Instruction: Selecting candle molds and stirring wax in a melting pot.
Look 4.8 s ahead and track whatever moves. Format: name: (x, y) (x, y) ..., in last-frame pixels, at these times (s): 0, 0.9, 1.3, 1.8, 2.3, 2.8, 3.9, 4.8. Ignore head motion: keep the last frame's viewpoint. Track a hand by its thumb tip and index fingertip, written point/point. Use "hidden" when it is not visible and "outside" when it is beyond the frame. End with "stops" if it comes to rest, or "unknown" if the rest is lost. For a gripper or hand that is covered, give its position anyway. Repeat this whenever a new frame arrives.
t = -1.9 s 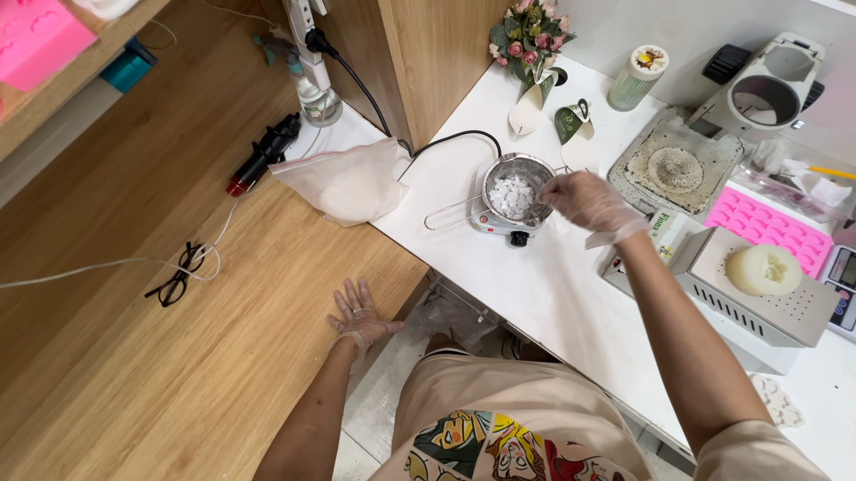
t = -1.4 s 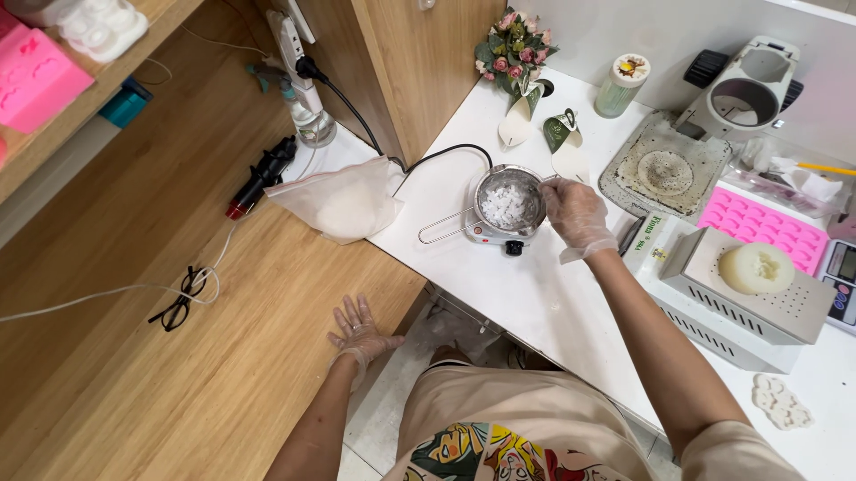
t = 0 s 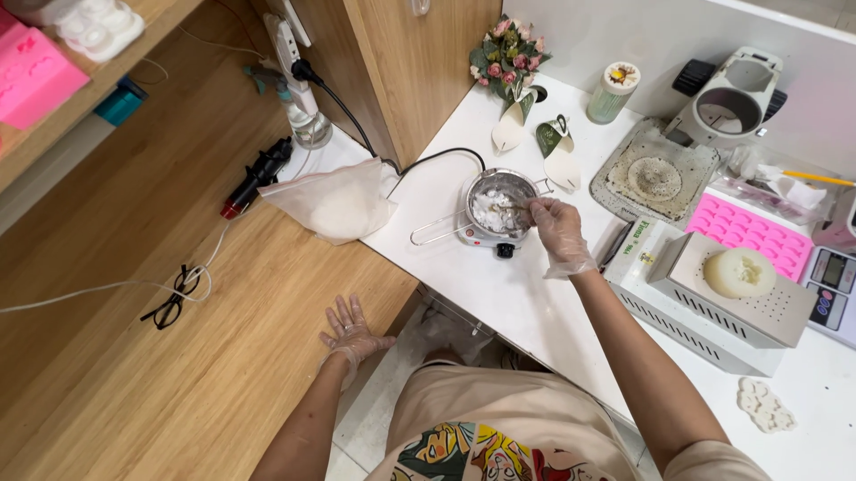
small metal stirring spoon: (511, 207) (522, 211) (503, 199) (527, 198) (518, 217) (511, 214) (529, 200) (509, 206)

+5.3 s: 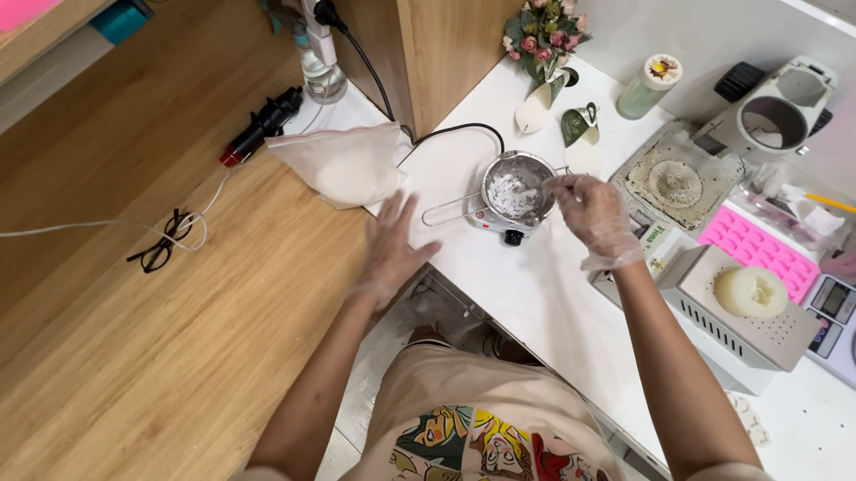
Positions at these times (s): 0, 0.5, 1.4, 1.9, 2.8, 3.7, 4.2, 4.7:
small metal stirring spoon: (538, 191) (548, 193) (531, 194) (524, 180) (510, 184) (543, 188) (546, 191) (530, 197)
left hand: (440, 247)/(410, 196) (480, 223)/(470, 196) (471, 227)/(468, 197) (471, 227)/(464, 201) stops
right hand: (553, 191)/(547, 191) (563, 193)/(559, 190) (539, 201)/(537, 198) (535, 184)/(532, 184) (523, 175)/(520, 181) (553, 188)/(546, 186) (554, 196)/(549, 195) (543, 196)/(532, 196)

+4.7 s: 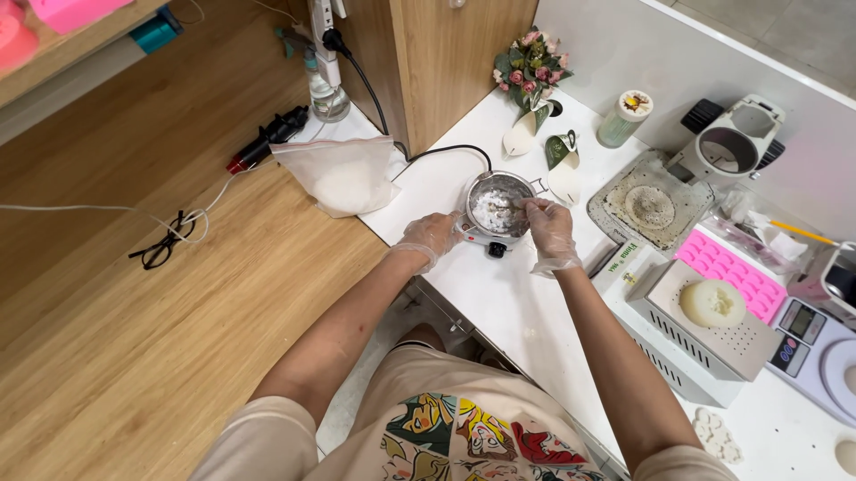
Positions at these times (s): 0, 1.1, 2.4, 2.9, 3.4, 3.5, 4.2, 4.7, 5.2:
small metal stirring spoon: (515, 206) (520, 211) (511, 209) (515, 207) (522, 197) (527, 196) (529, 215) (500, 201) (499, 210)
right hand: (527, 205)/(518, 205) (528, 209)/(524, 212) (522, 212)/(518, 207) (518, 214)/(516, 212) (529, 204)/(525, 202) (533, 201)/(531, 200) (536, 208)/(531, 212) (513, 198)/(506, 200) (506, 207)/(502, 205)

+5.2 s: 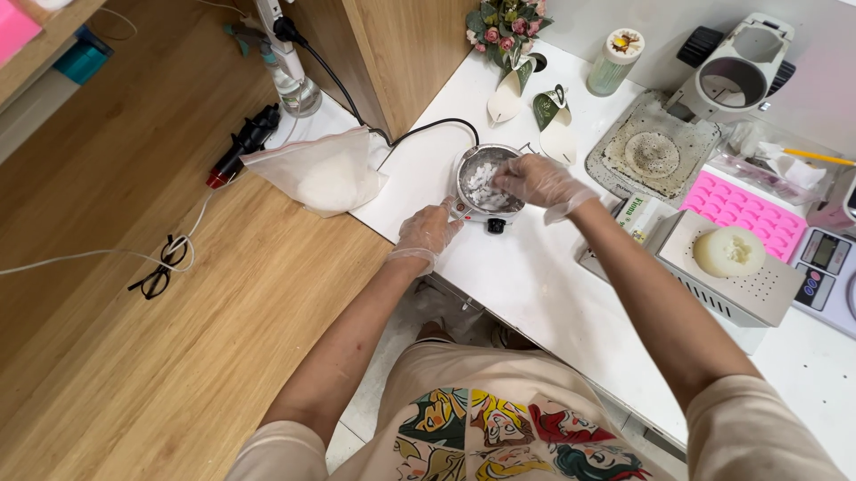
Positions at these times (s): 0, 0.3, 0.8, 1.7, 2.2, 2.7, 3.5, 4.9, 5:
small metal stirring spoon: (492, 186) (516, 156) (514, 197) (496, 182) (512, 176) (499, 174) (502, 182) (514, 180) (510, 183)
left hand: (460, 223)/(449, 198) (460, 224)/(449, 197) (461, 222)/(449, 197) (425, 208)/(394, 186) (376, 259)/(347, 242) (378, 262)/(350, 246) stops
right hand: (499, 181)/(495, 180) (521, 156)/(521, 158) (519, 182)/(515, 195) (516, 198)/(510, 191) (522, 185)/(515, 174) (511, 184)/(506, 175) (517, 190)/(513, 187) (527, 183)/(522, 181) (526, 187)/(522, 185)

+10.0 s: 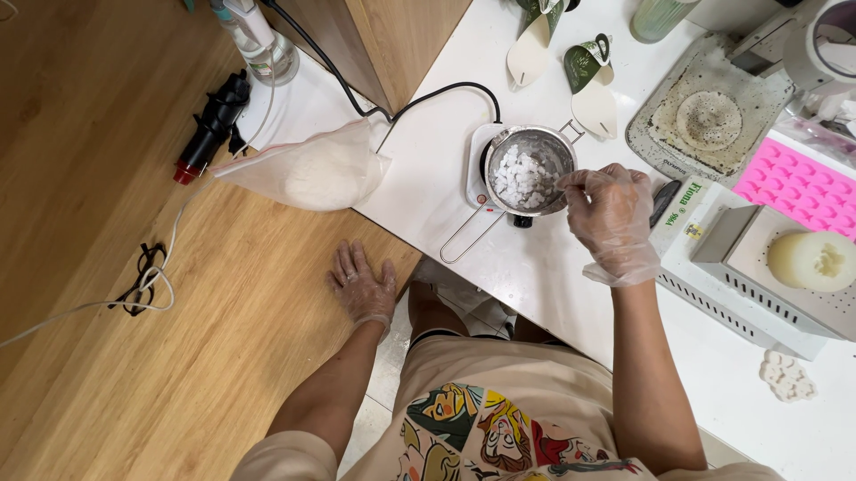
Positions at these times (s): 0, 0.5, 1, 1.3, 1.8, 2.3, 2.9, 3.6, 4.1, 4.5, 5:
small metal stirring spoon: (550, 184) (543, 186) (549, 181) (543, 181) (538, 185) (542, 171) (537, 171) (535, 158) (548, 155) (543, 161) (553, 161)
right hand: (568, 188)/(562, 186) (563, 192)/(555, 189) (565, 188)/(558, 185) (564, 187)/(556, 183) (552, 188)/(546, 186) (558, 173)/(553, 170) (549, 175)/(546, 171) (549, 167)/(544, 160) (559, 166)/(553, 159) (566, 167)/(559, 161) (572, 167)/(566, 163)

